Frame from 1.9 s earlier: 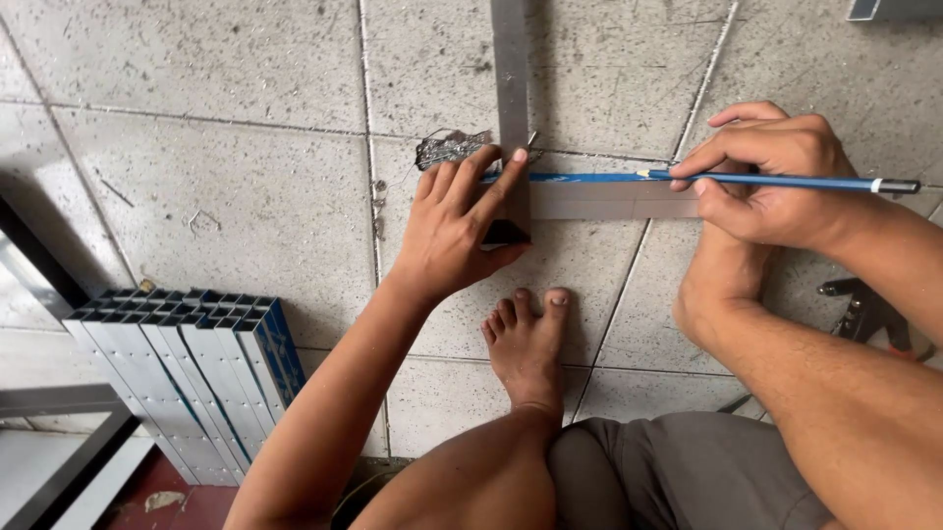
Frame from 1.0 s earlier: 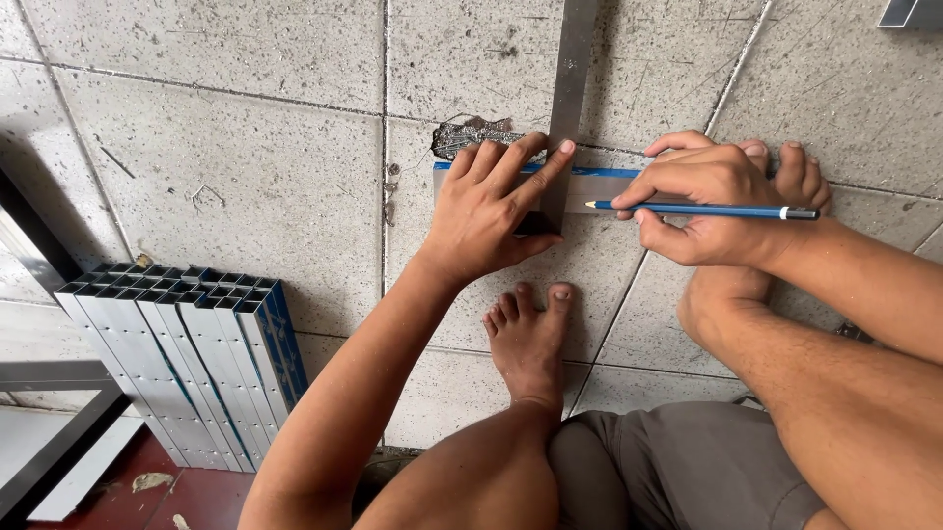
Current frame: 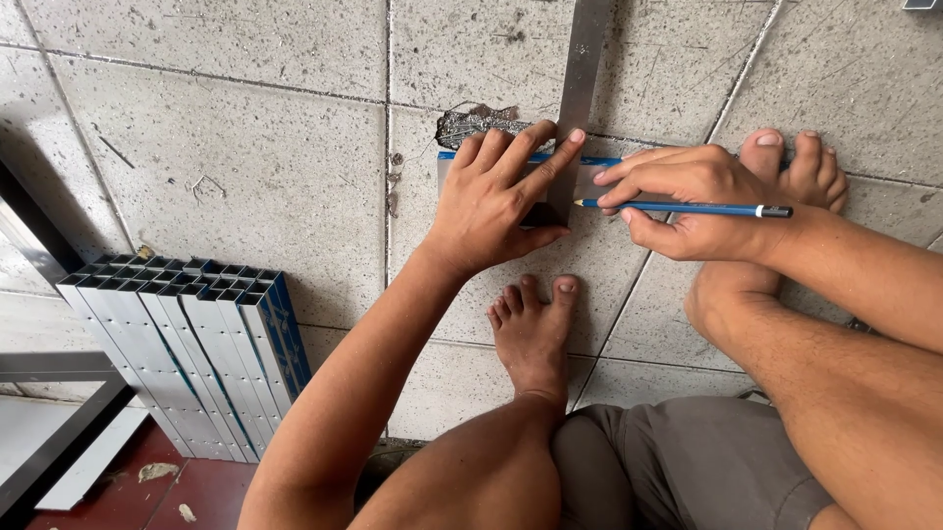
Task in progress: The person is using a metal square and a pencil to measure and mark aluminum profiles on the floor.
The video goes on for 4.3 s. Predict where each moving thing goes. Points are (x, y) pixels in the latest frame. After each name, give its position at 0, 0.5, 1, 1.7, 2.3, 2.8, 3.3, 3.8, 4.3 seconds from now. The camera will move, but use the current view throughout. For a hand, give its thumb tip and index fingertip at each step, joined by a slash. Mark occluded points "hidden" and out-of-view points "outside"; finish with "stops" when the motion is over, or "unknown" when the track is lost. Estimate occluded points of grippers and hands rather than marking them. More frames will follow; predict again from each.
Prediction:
metal try square with black handle: (576, 109) (575, 111) (576, 111) (578, 109) (536, 96) (516, 104) (488, 107) (495, 110) (486, 106)
blue pencil: (684, 208) (683, 206) (682, 204) (754, 104) (889, 134) (723, 208) (671, 218) (649, 217) (651, 213)
left hand: (561, 229)/(583, 132) (563, 229)/(581, 132) (565, 229)/(582, 133) (560, 233)/(581, 133) (529, 226)/(540, 124) (488, 245)/(495, 139) (486, 246)/(471, 144) (488, 242)/(479, 141) (484, 241)/(450, 132)
right hand: (631, 206)/(619, 206) (629, 206)/(617, 207) (630, 204)/(617, 208) (673, 114)/(654, 102) (833, 136)/(821, 98) (675, 226)/(627, 207) (620, 238)/(586, 229) (594, 236)/(561, 225) (604, 236)/(568, 226)

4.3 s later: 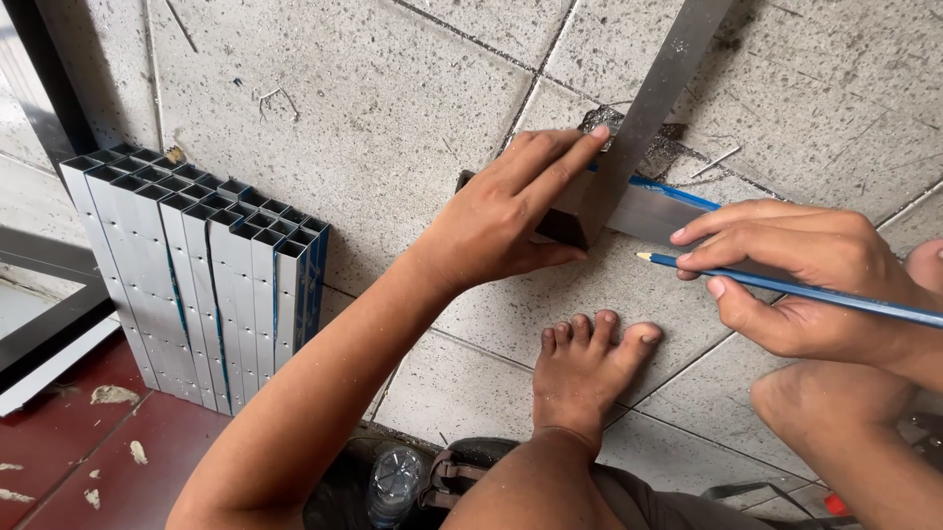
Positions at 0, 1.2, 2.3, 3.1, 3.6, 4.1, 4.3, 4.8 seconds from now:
blue pencil: (803, 290) (794, 288) (766, 290) (762, 290) (756, 289) (752, 292) stops
left hand: (573, 257)/(606, 136) (573, 244)/(635, 135) (572, 245)/(632, 135) (573, 246)/(632, 135) (572, 249)/(632, 134) (574, 245)/(633, 135) (575, 238)/(631, 135) (575, 229)/(631, 136)
right hand: (729, 295)/(693, 274) (724, 289)/(693, 271) (697, 270)/(671, 254) (691, 268)/(665, 253) (687, 266)/(662, 253) (680, 271)/(661, 255) (676, 268)/(656, 251) (674, 269)/(653, 255)

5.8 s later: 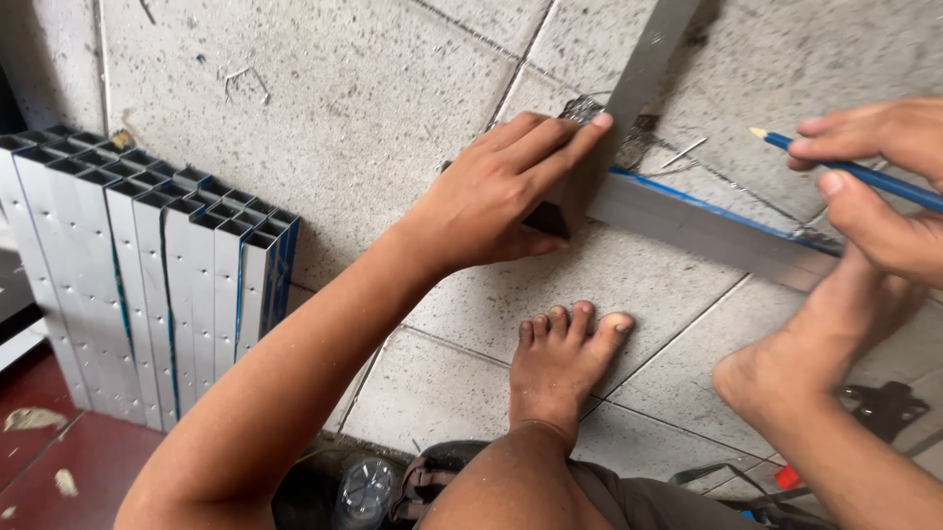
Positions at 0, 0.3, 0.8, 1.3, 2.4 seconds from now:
metal try square with black handle: (631, 100) (638, 78) (646, 74) (473, 61) (510, 143)
blue pencil: (869, 175) (926, 234) outside outside outside
left hand: (551, 246)/(607, 119) (562, 232)/(592, 101) (519, 210)/(535, 177) (458, 247)/(444, 222) unknown
right hand: (841, 185)/(812, 144) (934, 229)/outside (932, 386)/outside (749, 401)/(761, 387) (833, 331)/(852, 297)

